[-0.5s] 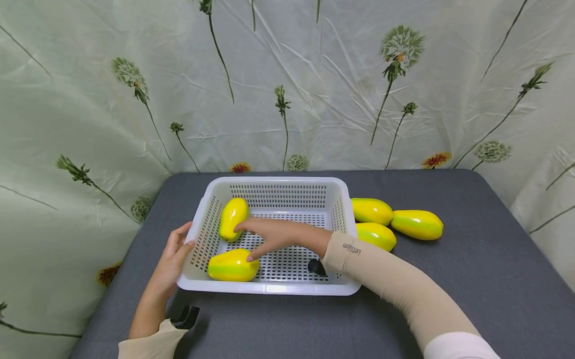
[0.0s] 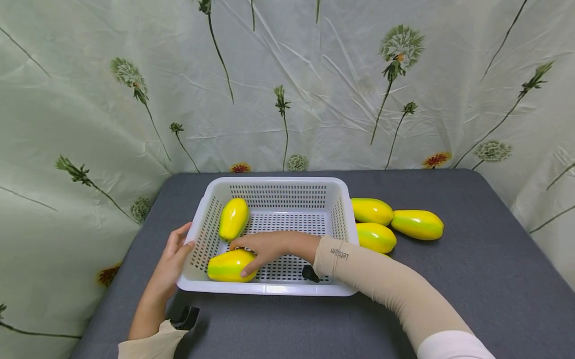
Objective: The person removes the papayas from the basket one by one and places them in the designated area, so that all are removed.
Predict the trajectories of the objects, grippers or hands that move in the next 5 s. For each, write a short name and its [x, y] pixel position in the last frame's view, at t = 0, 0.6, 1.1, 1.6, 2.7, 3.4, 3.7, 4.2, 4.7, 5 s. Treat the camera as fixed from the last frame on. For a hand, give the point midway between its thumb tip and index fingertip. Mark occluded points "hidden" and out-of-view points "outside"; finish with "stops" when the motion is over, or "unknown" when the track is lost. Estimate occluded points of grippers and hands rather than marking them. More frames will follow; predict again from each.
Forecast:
yellow-green papaya: [233, 266] [233, 259] [232, 244] [238, 232] [291, 211] [342, 209] [367, 212] [402, 224] [426, 240] [429, 249]
right hand: [232, 265] [233, 255] [235, 242] [243, 231] [300, 209] [353, 211] [379, 214] [414, 228] [439, 243] [445, 251]

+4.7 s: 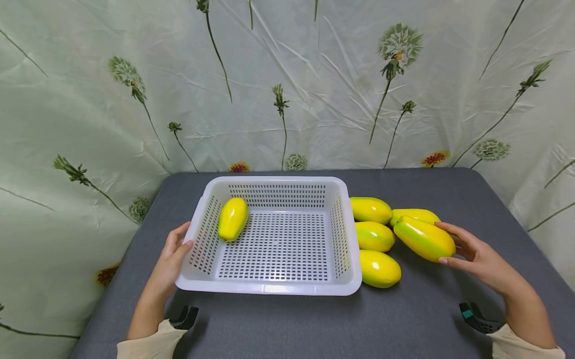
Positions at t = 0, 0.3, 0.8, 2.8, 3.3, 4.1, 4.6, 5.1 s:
yellow-green papaya: [424, 238] [428, 248] [422, 252] [421, 248] stops
right hand: [438, 241] [444, 250] [436, 252] [374, 194] [316, 188] [258, 199] [245, 201] [234, 209]

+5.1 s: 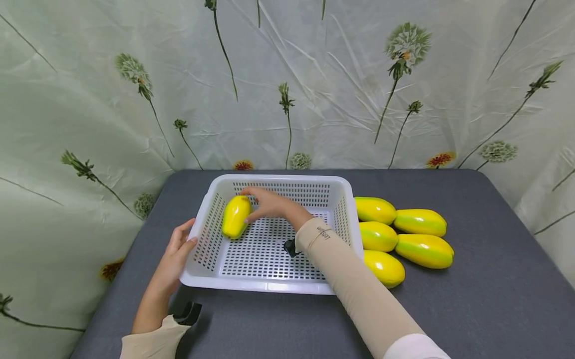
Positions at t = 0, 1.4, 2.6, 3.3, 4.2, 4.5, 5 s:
yellow-green papaya: [236, 216] [241, 219] [265, 195] [292, 189] [340, 192] [357, 201] [388, 229]
right hand: [238, 207] [238, 212] [266, 188] [295, 184] [350, 189] [368, 201] [399, 228]

